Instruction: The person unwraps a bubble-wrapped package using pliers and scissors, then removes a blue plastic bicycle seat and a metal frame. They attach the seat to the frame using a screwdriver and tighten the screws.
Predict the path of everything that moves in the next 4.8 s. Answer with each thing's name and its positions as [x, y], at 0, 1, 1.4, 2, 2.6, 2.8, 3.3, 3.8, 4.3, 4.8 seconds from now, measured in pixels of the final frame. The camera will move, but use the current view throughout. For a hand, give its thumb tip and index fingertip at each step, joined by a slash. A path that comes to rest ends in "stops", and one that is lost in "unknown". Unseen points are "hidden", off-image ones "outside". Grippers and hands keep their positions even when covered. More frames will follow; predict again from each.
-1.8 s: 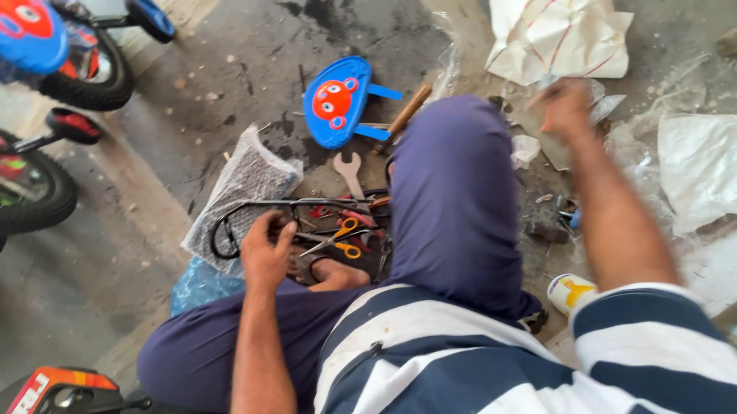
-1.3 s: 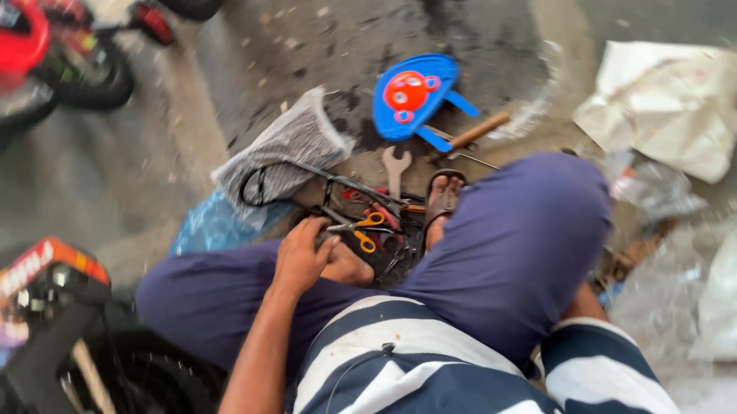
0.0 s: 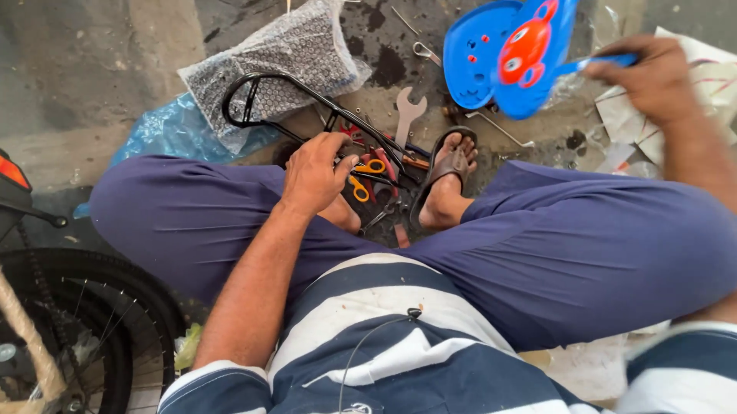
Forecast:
blue plastic seat panel with red bear face: [533, 52] [387, 183] [436, 72] [390, 96] [389, 113] [380, 126] [369, 183] [404, 161] [386, 204] [439, 218]
black metal carrier frame: [320, 118] [320, 118] [320, 118] [334, 127] [286, 126] [318, 146] [347, 168] [346, 153] [276, 100] [358, 146]
left hand: [353, 159]/[345, 141] [352, 128]/[356, 120] [307, 59]/[310, 64] [327, 97]/[319, 103] [291, 91]/[297, 84] [290, 104]/[321, 104] [335, 124]/[343, 115] [331, 113]/[334, 100] [322, 103]/[329, 89] [300, 105]/[363, 100]
right hand: [595, 74]/[599, 67] [435, 131]/[437, 111] [466, 95]/[472, 61] [439, 96]/[438, 74] [441, 109]/[437, 85] [420, 137]/[404, 114] [398, 191]/[368, 159] [471, 137]/[485, 93] [478, 170]/[488, 112] [428, 125]/[424, 71]

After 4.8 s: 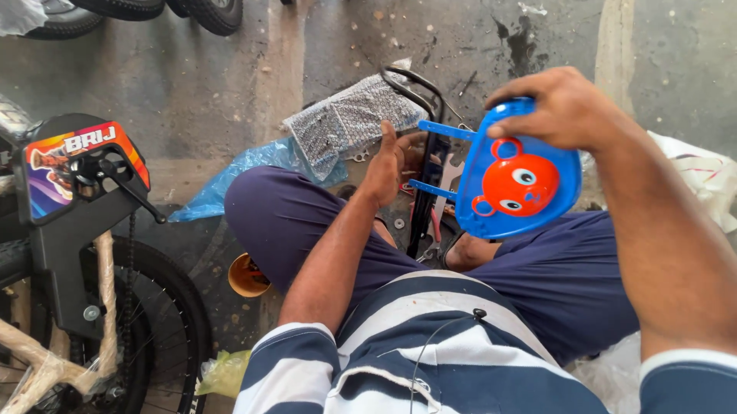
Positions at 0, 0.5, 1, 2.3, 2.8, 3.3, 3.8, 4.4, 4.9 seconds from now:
blue plastic seat panel with red bear face: [518, 178] [484, 190] [473, 193] [377, 195] [392, 198] [418, 166] [461, 47] [297, 167] [245, 218]
black metal carrier frame: [428, 161] [429, 132] [454, 118] hidden [561, 167] [562, 162] outside [354, 293] [130, 317]
left hand: [387, 129]/[429, 137] [434, 151]/[412, 140] [432, 149]/[419, 128] [409, 137]/[435, 148] [412, 137]/[445, 147] [381, 116]/[422, 124] [480, 145]/[474, 112] [340, 216]/[338, 203] [311, 229]/[300, 215]
right hand: [498, 134]/[495, 102] [469, 143]/[473, 118] [458, 151]/[463, 125] [464, 145]/[431, 139] [442, 177]/[425, 153] [471, 167]/[477, 150] [505, 103]/[516, 92] [363, 189]/[367, 182] [322, 221]/[319, 207]

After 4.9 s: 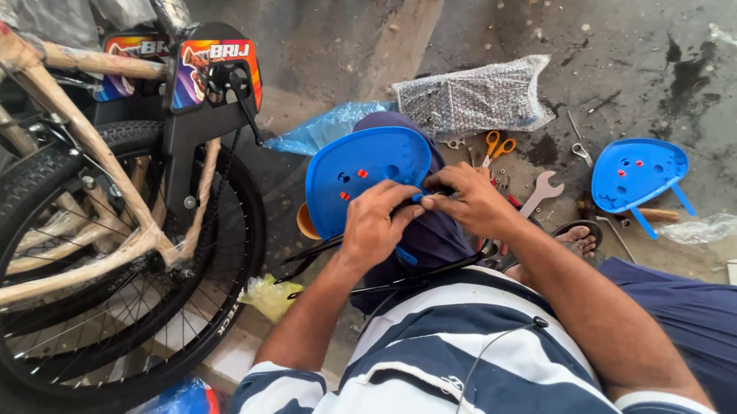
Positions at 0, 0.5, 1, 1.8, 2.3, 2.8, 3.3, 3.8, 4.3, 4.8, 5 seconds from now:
blue plastic seat panel with red bear face: [363, 175] [368, 180] [365, 187] [362, 188] [355, 186] [292, 161] [363, 168] [381, 176] [364, 188] [367, 178] [367, 174]
black metal carrier frame: [391, 247] [392, 253] [392, 257] [395, 262] [423, 245] [343, 219] [425, 229] [430, 242] [388, 266] [416, 251] [416, 248]
left hand: [422, 207]/[417, 191] [408, 201]/[405, 196] [402, 191]/[402, 189] [404, 192]/[401, 188] [392, 204]/[386, 201] [307, 179]/[314, 178] [393, 193]/[391, 188] [421, 186]/[419, 184] [406, 194]/[404, 191] [414, 187]/[411, 187] [415, 186]/[413, 185]
right hand: [427, 203]/[427, 189] [419, 176]/[423, 160] [414, 202]/[415, 155] [414, 197]/[416, 156] outside [625, 300]/[632, 299] [571, 266]/[577, 262] [553, 218]/[567, 209] [416, 201]/[425, 189] [422, 192]/[424, 171] [426, 193]/[421, 180]

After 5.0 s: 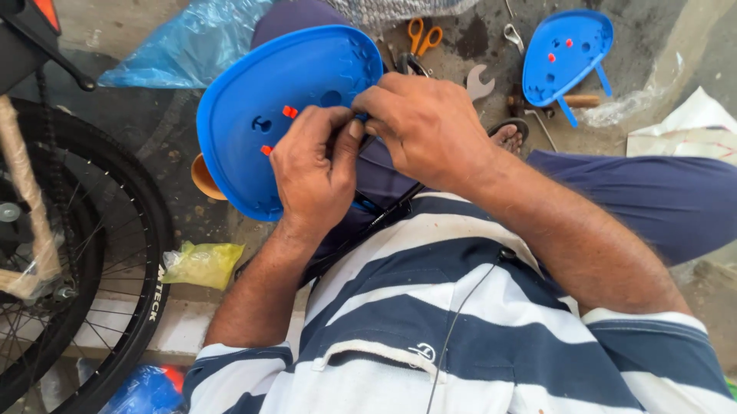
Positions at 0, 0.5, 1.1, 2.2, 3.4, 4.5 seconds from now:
blue plastic seat panel with red bear face: [286, 115] [290, 139] [283, 145] [282, 140] [287, 125] [282, 139]
black metal carrier frame: [374, 207] [352, 212] [352, 214] [358, 216] [357, 214] [377, 210]
left hand: [359, 123]/[355, 122] [337, 134]/[285, 56] [320, 134]/[289, 64] [325, 118]/[334, 97] [348, 132]/[341, 99] [350, 139]/[344, 129]
right hand: [375, 128]/[366, 111] [383, 144]/[366, 133] [375, 135]/[354, 136] [346, 129]/[346, 117] [357, 125]/[351, 109] [348, 125]/[367, 98]

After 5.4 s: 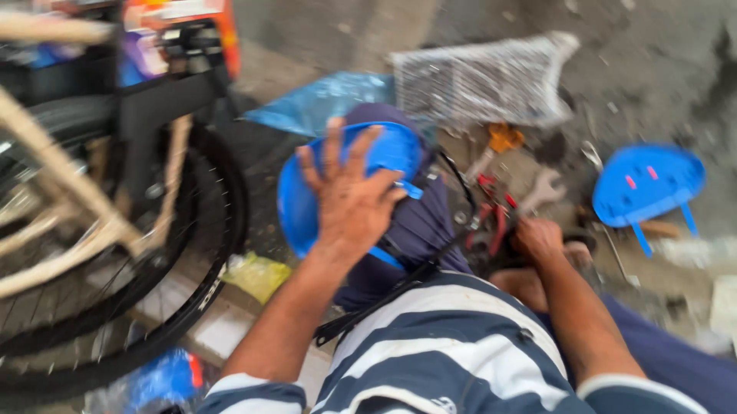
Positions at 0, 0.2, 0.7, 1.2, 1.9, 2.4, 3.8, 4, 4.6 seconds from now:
blue plastic seat panel with red bear face: [346, 184] [343, 185] [340, 184] [346, 181] [352, 184] [353, 182] [367, 174] stops
black metal carrier frame: [409, 247] [404, 244] [399, 244] [403, 247] [409, 251] [409, 247] [426, 242] stops
screwdriver: hidden hidden hidden [581, 195] [453, 229] [451, 221] [464, 212] [473, 215] [461, 213]
left hand: [402, 195]/[398, 179] [398, 193]/[393, 180] [393, 193]/[388, 179] [400, 183]/[393, 177] [406, 184]/[400, 182] [401, 176]/[398, 183] [418, 170]/[418, 163] [419, 175]/[418, 164] [419, 177]/[421, 168]
right hand: [513, 221]/[517, 223] [515, 221]/[524, 220] [525, 214]/[529, 207] [615, 230]/[607, 198] [501, 275]/[474, 241] [479, 284]/[492, 243] [494, 265]/[510, 257] [498, 255]/[501, 238] [498, 267]/[499, 254]

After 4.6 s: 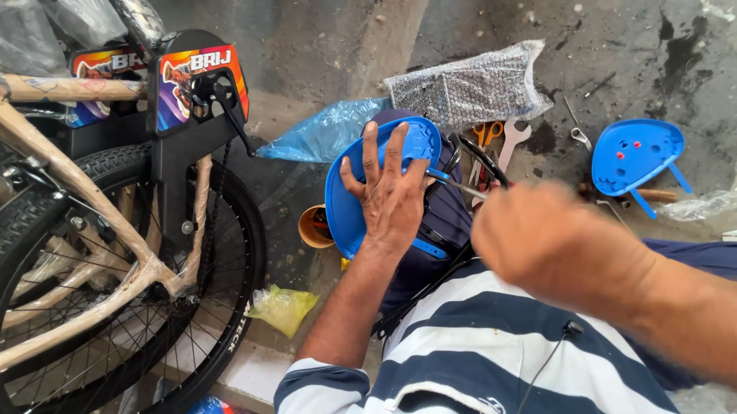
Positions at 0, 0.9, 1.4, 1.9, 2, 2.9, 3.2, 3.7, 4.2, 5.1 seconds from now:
blue plastic seat panel with red bear face: [378, 182] [380, 179] [380, 182] [385, 181] [383, 181] [381, 182] [385, 183] [385, 180] [385, 179] [407, 199]
screwdriver: [472, 192] [486, 195] [489, 195] [477, 196] [490, 200] [487, 197] [491, 202] [488, 197] [495, 195] [521, 204]
left hand: [425, 178]/[426, 169] [430, 177]/[428, 173] [431, 177]/[430, 172] [436, 177]/[433, 172] [434, 177]/[432, 174] [431, 177]/[431, 177] [435, 178]/[433, 175] [434, 178]/[433, 175] [437, 179]/[435, 174] [399, 140]/[424, 135]
right hand: [514, 233]/[512, 221] [512, 219]/[518, 200] [510, 222]/[517, 202] [520, 231]/[509, 207] [519, 230]/[516, 210] [521, 222]/[521, 197] [518, 222]/[527, 206] [510, 224]/[510, 207] [539, 237]/[535, 222] [557, 248]/[548, 216]

